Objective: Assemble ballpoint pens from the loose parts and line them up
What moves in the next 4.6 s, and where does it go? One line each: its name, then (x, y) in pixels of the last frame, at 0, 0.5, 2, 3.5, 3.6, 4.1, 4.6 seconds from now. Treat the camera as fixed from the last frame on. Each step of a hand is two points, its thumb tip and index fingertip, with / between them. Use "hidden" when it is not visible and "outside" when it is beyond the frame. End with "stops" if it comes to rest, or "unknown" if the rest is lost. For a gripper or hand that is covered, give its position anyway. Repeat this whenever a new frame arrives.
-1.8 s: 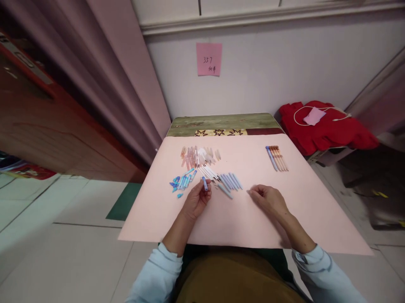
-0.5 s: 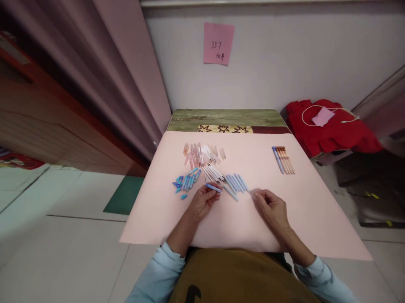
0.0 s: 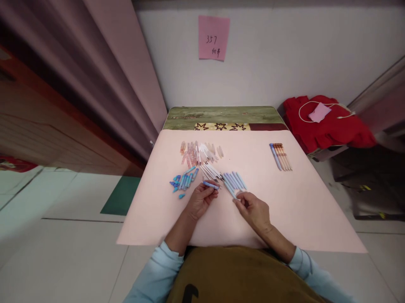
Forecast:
light blue pen lower barrel: (230, 189) (230, 189) (230, 189) (228, 193) (229, 194) (239, 185) (214, 188)
left hand: (214, 189)/(214, 184) (214, 188)/(214, 184) (211, 188)/(212, 184) (207, 185)/(210, 184) (205, 184)/(208, 183) (203, 184)/(206, 183) (205, 186)/(210, 185)
right hand: (236, 200)/(239, 199) (237, 198)/(239, 200) (251, 185)/(251, 191) (239, 198)/(239, 193) (238, 199)/(238, 194) (243, 190)/(245, 190) (215, 198)/(218, 198)

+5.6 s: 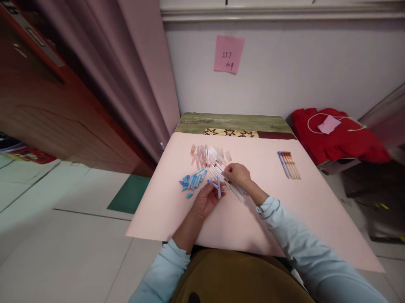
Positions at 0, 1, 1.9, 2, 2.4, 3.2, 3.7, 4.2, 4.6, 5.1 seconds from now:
light blue pen lower barrel: (219, 189) (220, 193) (220, 189) (219, 189) (221, 186) (233, 196) (235, 196) (234, 197) (232, 196) (231, 198)
white ink refill: (221, 171) (225, 169) (230, 185) (226, 192) hidden hidden hidden hidden hidden hidden
left hand: (213, 184)/(216, 184) (216, 186)/(220, 187) (214, 185)/(218, 185) (213, 184)/(217, 184) (216, 186)/(219, 186) (216, 184)/(217, 183) (217, 185)/(218, 184) (217, 184)/(218, 184) (218, 185)/(219, 185) (223, 189)/(220, 185)
right hand: (225, 173)/(227, 175) (224, 170)/(226, 172) (230, 186)/(231, 191) (228, 194)/(229, 197) (223, 196)/(224, 196) (239, 205)/(239, 203) (241, 201)/(241, 198) (238, 202)/(239, 201) (238, 200)/(239, 206) (236, 196)/(233, 211)

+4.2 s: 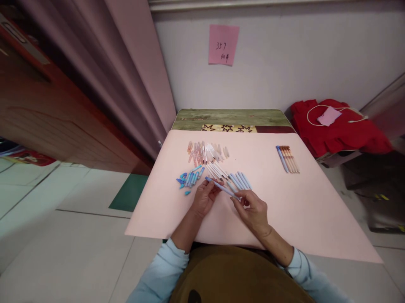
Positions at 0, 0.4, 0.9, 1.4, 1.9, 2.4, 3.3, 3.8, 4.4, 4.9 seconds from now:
blue pen upper barrel: (213, 181) (214, 182) (213, 181) (210, 181) (211, 181) (210, 181) (212, 181) (221, 171) (228, 150) (235, 153)
light blue pen lower barrel: (231, 194) (229, 193) (228, 195) (226, 194) (228, 195) (224, 193) (222, 195) (226, 185) (234, 164) (242, 165)
left hand: (214, 182)/(215, 181) (215, 182)/(216, 182) (219, 186)/(217, 182) (218, 187)/(216, 184) (219, 186)/(219, 185) (217, 186)/(218, 185) (218, 187)/(218, 187) (225, 176)/(225, 178) (233, 156)/(233, 158) (242, 157)/(241, 160)
right hand: (235, 199)/(236, 197) (235, 197)/(236, 203) (233, 193)/(231, 208) (229, 199)/(233, 202) (229, 200)/(229, 198) (229, 198)/(228, 206) (226, 197)/(224, 207) (225, 190)/(227, 195) (237, 167)/(232, 172) (245, 167)/(241, 168)

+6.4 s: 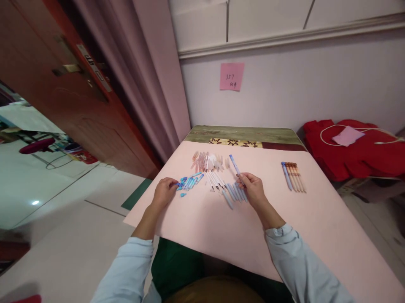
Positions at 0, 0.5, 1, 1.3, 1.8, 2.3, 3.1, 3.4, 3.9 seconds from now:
blue pen upper barrel: (233, 161) (229, 164) (222, 165) (223, 165) (225, 166) (229, 162) (278, 150) (281, 160) (279, 163)
light blue pen lower barrel: (239, 173) (237, 175) (233, 177) (234, 177) (233, 178) (235, 174) (281, 164) (284, 169) (282, 172)
blue pen clip cap: (177, 183) (195, 164) (216, 160) (219, 160) (222, 160) (227, 156) (278, 144) (280, 155) (277, 159)
left hand: (178, 186)/(179, 184) (197, 164)/(194, 164) (217, 159)/(215, 161) (220, 158)/(216, 160) (224, 158)/(219, 160) (232, 157)/(226, 157) (223, 191)/(223, 190) stops
right hand: (240, 175)/(237, 177) (239, 178)/(236, 180) (236, 181)/(235, 184) (237, 181)/(236, 184) (233, 183)/(232, 184) (236, 179)/(235, 179) (281, 169)/(281, 169) (285, 175)/(285, 178) (284, 177)/(284, 180)

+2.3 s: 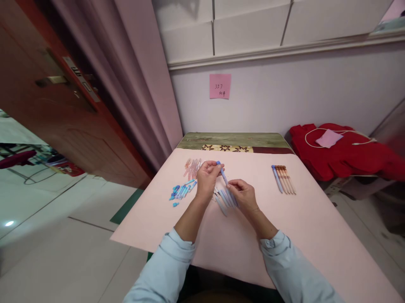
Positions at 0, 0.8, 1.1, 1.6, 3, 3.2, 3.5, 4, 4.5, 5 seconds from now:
blue pen upper barrel: (221, 169) (268, 155) (271, 164) (270, 168) (272, 172) stops
light blue pen lower barrel: (227, 182) (271, 168) (275, 173) (273, 176) (275, 186) stops
blue pen clip cap: (218, 163) (268, 149) (270, 159) (268, 164) (271, 168) stops
left hand: (223, 164)/(217, 164) (217, 199)/(217, 198) (217, 199)/(217, 198) (218, 201)/(219, 199) (208, 196)/(207, 193) (207, 196)/(205, 193) (191, 197)/(190, 196) (162, 199)/(162, 198) (165, 201)/(166, 200) (190, 187)/(189, 187)
right hand: (229, 186)/(228, 185) (272, 173)/(272, 173) (276, 179)/(276, 181) (275, 181)/(276, 183) (255, 178)/(257, 181) (238, 185)/(239, 189) stops

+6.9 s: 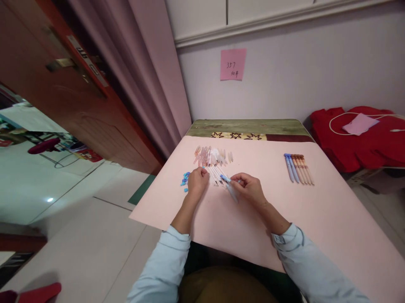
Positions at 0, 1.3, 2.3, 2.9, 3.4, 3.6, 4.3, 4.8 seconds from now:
blue pen upper barrel: (225, 178) (230, 167) (218, 170) (216, 172) (210, 171) stops
left hand: (207, 175)/(208, 176) (213, 167)/(213, 170) (216, 171)/(218, 169) (215, 172)/(214, 169) (209, 170)/(207, 165) (210, 169)/(208, 167) (214, 171)/(214, 171) (209, 170)/(210, 171)
right hand: (232, 182)/(232, 181) (234, 171)/(235, 169) (219, 174)/(218, 171) (227, 171)/(226, 170) (223, 176)/(221, 176) (222, 176)/(221, 177) (221, 176)/(220, 174) (228, 171)/(227, 174)

